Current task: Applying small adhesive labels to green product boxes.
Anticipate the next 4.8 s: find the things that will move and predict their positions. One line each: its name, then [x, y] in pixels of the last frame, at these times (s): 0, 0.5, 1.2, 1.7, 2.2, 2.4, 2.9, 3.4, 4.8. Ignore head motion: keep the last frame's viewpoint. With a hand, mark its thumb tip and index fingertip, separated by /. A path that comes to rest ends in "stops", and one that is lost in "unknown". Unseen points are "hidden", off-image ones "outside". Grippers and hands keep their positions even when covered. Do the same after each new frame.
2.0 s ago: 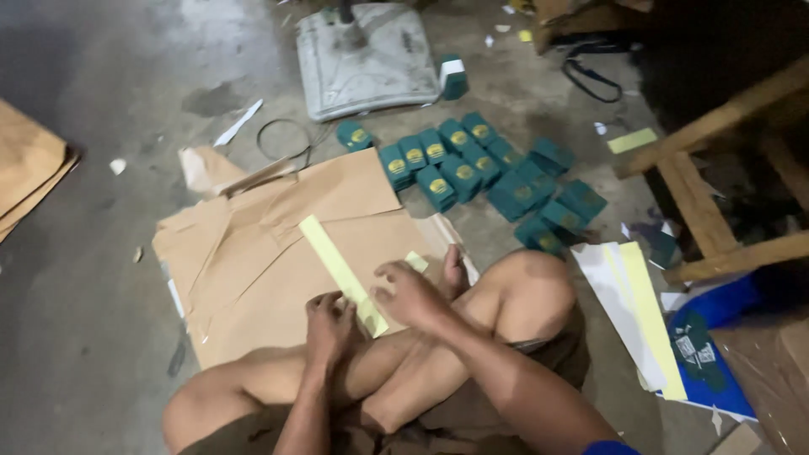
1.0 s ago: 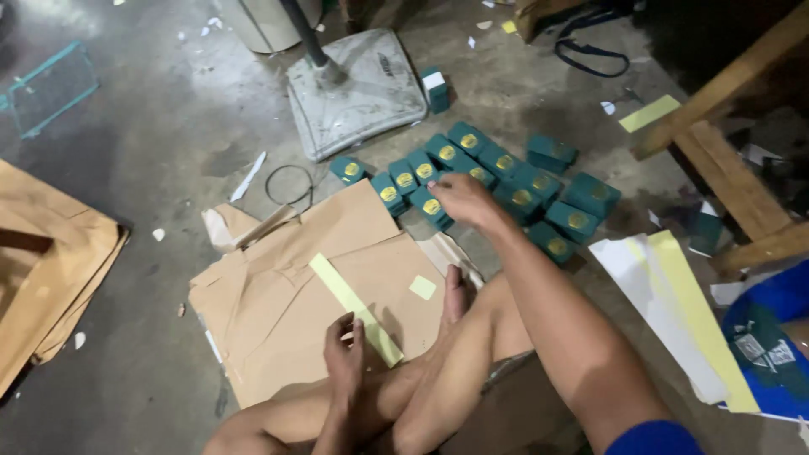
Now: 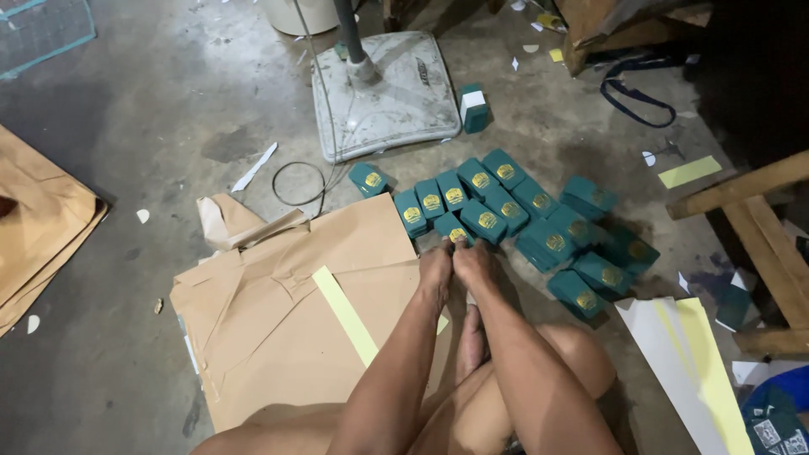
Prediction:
stack of flat green boxes with gold logo: [453, 231] [441, 233] [437, 236] [434, 238] [436, 237] [436, 239] [420, 258] [344, 347] [333, 360]
left hand: [446, 236]/[454, 247] [441, 240]/[446, 255] [436, 244]/[444, 255] [435, 245]/[441, 259] [434, 247]/[442, 256] [432, 245]/[445, 254] [413, 278]/[417, 270] [352, 369]/[305, 326] [353, 375]/[322, 341]
right hand: [460, 237]/[477, 244] [448, 245]/[461, 254] [446, 247]/[445, 254] [445, 246]/[447, 248] [444, 248]/[445, 247] [443, 250]/[451, 248] [428, 281]/[431, 250] [359, 367]/[336, 329] [350, 381]/[303, 341]

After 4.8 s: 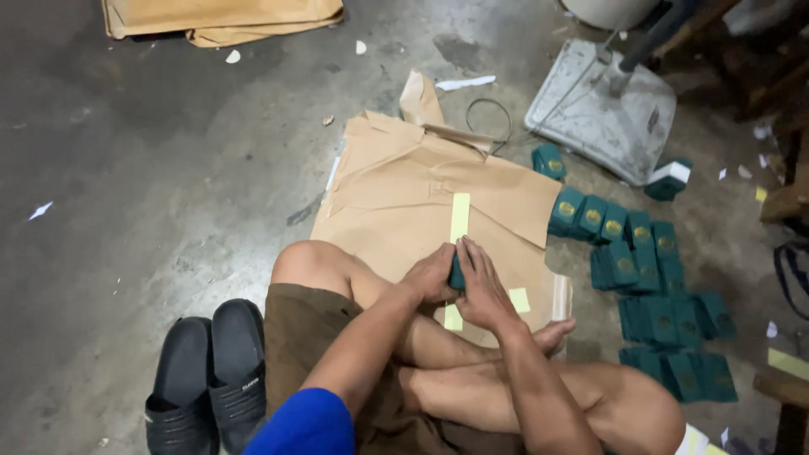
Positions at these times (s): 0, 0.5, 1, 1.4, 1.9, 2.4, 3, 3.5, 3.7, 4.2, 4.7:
stack of flat green boxes with gold logo: [456, 270] [462, 275] [465, 272] [468, 274] [467, 267] [469, 272] [470, 279] [476, 266] [471, 272] [471, 272] [474, 266]
left hand: [461, 294]/[456, 251] [459, 297]/[455, 254] [457, 290]/[457, 243] [459, 293]/[457, 254] [467, 288]/[468, 247] [469, 290]/[471, 246] [465, 303]/[463, 261] [476, 293]/[472, 245] [473, 298]/[467, 251] stops
right hand: [464, 295]/[464, 238] [464, 299]/[469, 243] [466, 296]/[477, 240] [470, 298]/[473, 247] [464, 286]/[470, 233] [468, 286]/[478, 234] [469, 299]/[474, 255] [472, 288]/[477, 242] [469, 290]/[475, 246] [479, 294]/[486, 244] [498, 311]/[510, 257]

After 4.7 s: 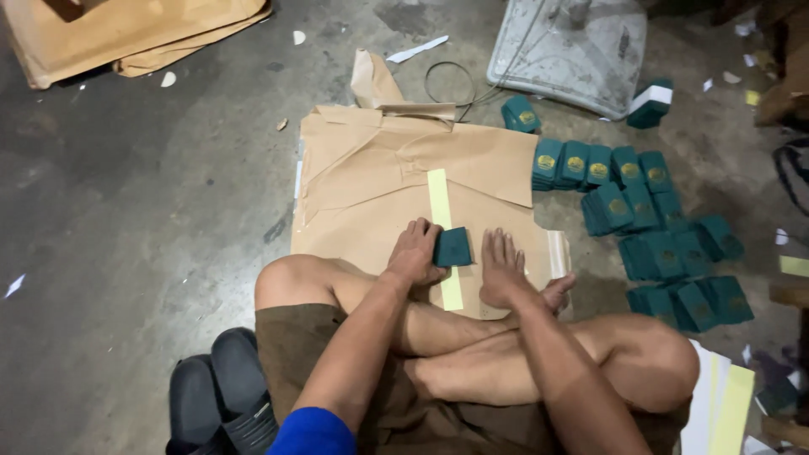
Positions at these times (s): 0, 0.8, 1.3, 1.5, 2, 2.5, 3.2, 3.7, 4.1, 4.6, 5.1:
left hand: [441, 271]/[440, 231] [458, 282]/[453, 235] [451, 281]/[443, 236] [446, 274]/[438, 231] [445, 264]/[429, 244] [436, 251]/[429, 257] [439, 250]/[425, 254] [428, 242]/[417, 226] [437, 256]/[430, 225] [437, 253]/[431, 226] [425, 272]/[422, 260]
right hand: [487, 285]/[489, 228] [469, 277]/[466, 224] [463, 275]/[460, 228] [468, 273]/[465, 229] [467, 266]/[466, 233] [458, 252]/[456, 244] [460, 250]/[466, 233] [480, 244]/[482, 229] [475, 253]/[471, 236] [474, 260]/[471, 233] [466, 288]/[471, 296]

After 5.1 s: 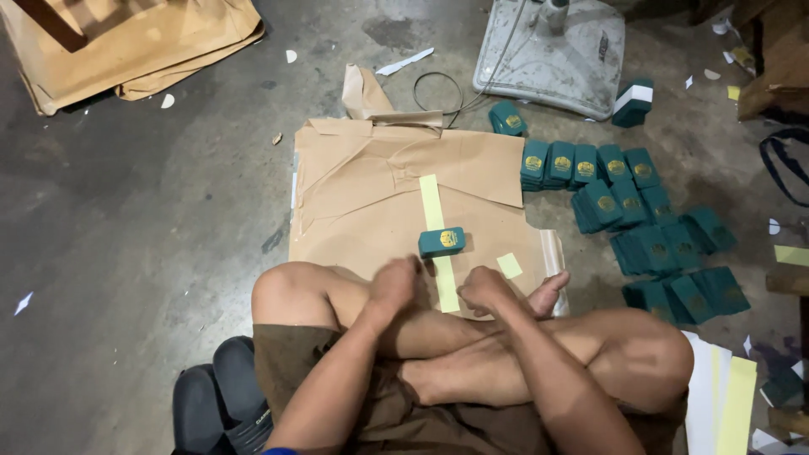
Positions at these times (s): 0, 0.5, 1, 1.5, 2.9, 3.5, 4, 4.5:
left hand: [420, 277]/[417, 265] [436, 299]/[437, 274] [435, 305]/[438, 267] [435, 303]/[437, 266] [437, 304]/[438, 267] [432, 275]/[431, 278] stops
right hand: [461, 290]/[467, 298] [454, 305]/[459, 302] [454, 306]/[463, 296] [451, 309]/[462, 297] [460, 303]/[453, 298] [442, 281]/[446, 275] stops

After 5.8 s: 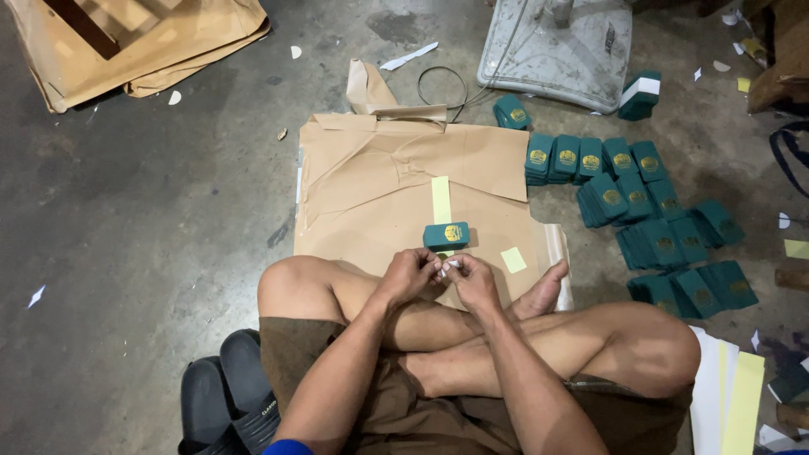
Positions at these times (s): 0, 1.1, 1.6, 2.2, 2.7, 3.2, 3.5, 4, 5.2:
long yellow adhesive strip: [442, 219] [442, 220] [442, 220] [442, 220] [441, 220] [441, 220] [441, 218] [437, 218] [440, 249]
right hand: [445, 267]/[445, 265] [446, 267]/[444, 266] [445, 268]/[444, 267] [445, 268]/[444, 266] [448, 268]/[451, 267] [460, 287]/[460, 284] [457, 267]/[466, 241] [456, 277]/[455, 275] [481, 266]/[479, 266]

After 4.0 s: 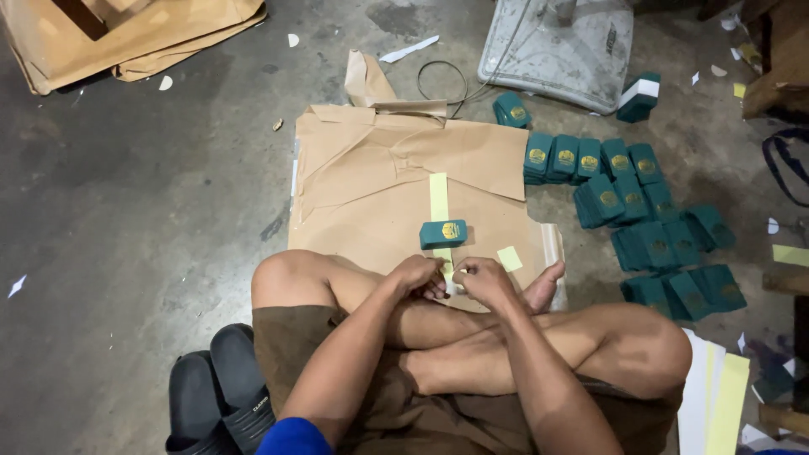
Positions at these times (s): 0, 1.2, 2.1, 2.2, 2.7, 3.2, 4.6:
long yellow adhesive strip: [440, 219] [440, 250] [446, 256] [446, 256] [446, 256] [446, 256] [446, 226]
torn yellow backing scrap: hidden [473, 271] [531, 276] [531, 276] [531, 276] [531, 276] hidden
left hand: [443, 266]/[443, 283] [436, 276]/[439, 280] [417, 246]/[419, 237] [417, 246]/[419, 237] [438, 252]/[440, 216] [435, 246]/[441, 228] [436, 248]/[440, 242]
right hand: [457, 279]/[455, 276] [481, 268]/[478, 268] [486, 233]/[468, 240] [485, 234]/[468, 240] [471, 253]/[466, 233] [469, 250]/[462, 237] [452, 189]/[453, 172]

